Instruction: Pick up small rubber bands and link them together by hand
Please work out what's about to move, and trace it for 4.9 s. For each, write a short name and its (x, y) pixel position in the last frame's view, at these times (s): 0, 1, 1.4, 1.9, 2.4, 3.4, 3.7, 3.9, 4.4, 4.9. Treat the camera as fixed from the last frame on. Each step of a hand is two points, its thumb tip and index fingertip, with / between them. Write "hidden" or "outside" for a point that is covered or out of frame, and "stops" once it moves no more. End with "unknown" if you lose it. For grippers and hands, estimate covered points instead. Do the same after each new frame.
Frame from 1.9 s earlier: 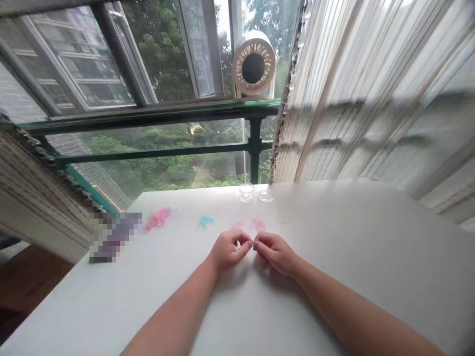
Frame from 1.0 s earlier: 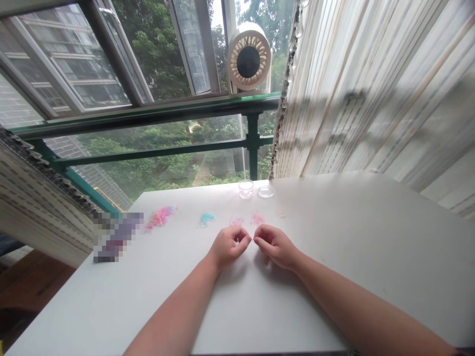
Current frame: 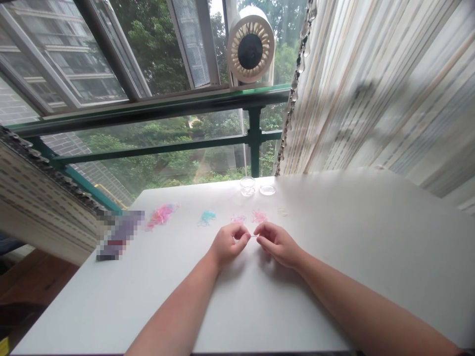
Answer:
small pink-purple rubber band: (253, 235) (253, 239) (255, 241) (255, 242) (253, 240) (229, 225) (231, 225) (231, 225) (231, 222) hidden
left hand: (249, 236)/(248, 241) (249, 237)/(250, 241) (251, 240)/(252, 241) (252, 241)/(252, 241) (249, 239)/(249, 242) (226, 224)/(228, 227) (228, 224)/(230, 227) (229, 225)/(230, 228) (227, 223)/(230, 225) (221, 221)/(223, 219)
right hand: (258, 239)/(258, 239) (259, 242)/(263, 246) stops

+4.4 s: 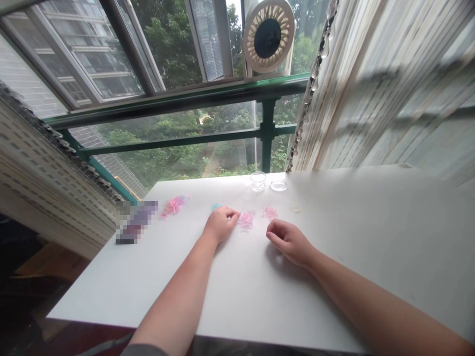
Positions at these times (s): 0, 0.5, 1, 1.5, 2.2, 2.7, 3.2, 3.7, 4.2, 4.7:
small pale yellow rubber band: hidden hidden hidden hidden (175, 212) (244, 214) (267, 223) (265, 227) stops
left hand: (237, 215)/(240, 218) (230, 213)/(233, 211) (185, 217)/(179, 213) (187, 218)/(177, 211) (176, 215)/(175, 213) (243, 217)/(242, 213) (266, 225)/(265, 221) (261, 228)/(261, 223) (262, 229)/(264, 226) (259, 230)/(262, 228)
right hand: (269, 235)/(271, 239) (268, 236)/(271, 241) (267, 237)/(271, 243) (266, 238)/(271, 244) (267, 238)/(270, 242) (267, 238)/(264, 231) (270, 228)/(269, 228) (270, 229)/(270, 233) stops

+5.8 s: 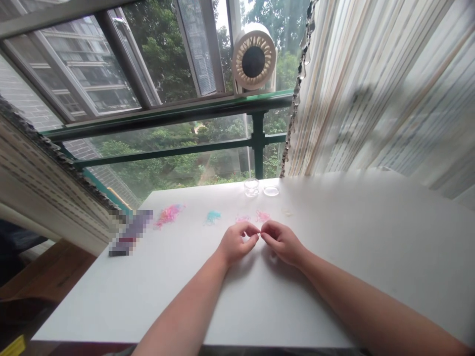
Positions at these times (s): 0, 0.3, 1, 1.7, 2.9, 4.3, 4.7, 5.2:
small pale yellow rubber band: (260, 233) (260, 233) (260, 234) (293, 211) hidden hidden hidden hidden
left hand: (257, 237)/(260, 235) (257, 237)/(259, 235) (256, 235)/(257, 236) (252, 230)/(252, 232) (245, 231)/(247, 230) (170, 229)/(168, 225) (168, 226)/(167, 225) (167, 225)/(167, 223)
right hand: (263, 235)/(264, 238) (265, 234)/(264, 237) (265, 235)/(266, 238) (297, 212)/(294, 214) (267, 244)/(276, 249) (267, 244)/(275, 249) stops

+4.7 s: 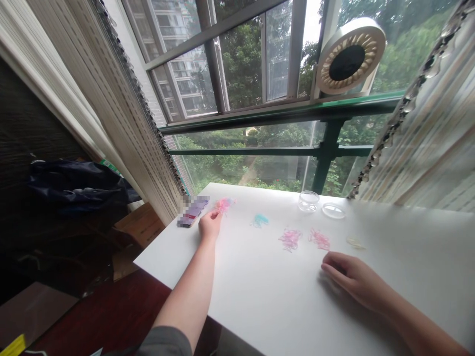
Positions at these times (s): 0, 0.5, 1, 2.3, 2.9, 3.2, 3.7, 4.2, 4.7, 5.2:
small pale pink rubber band: (220, 212) (219, 212) (220, 213) (326, 259) stops
left hand: (221, 214)/(220, 213) (220, 212)/(220, 211) (222, 211)/(222, 213) (327, 265)/(326, 266) (319, 257)/(325, 256) (321, 258)/(324, 258) (319, 257)/(320, 258) stops
right hand: (322, 267)/(331, 277) (322, 264)/(331, 276) (324, 264)/(331, 274) (326, 260)/(333, 272) (330, 261)/(330, 267) (330, 262)/(331, 267) (330, 263)/(332, 267) (329, 264)/(330, 264) (331, 261)/(332, 264) (330, 263)/(332, 268)

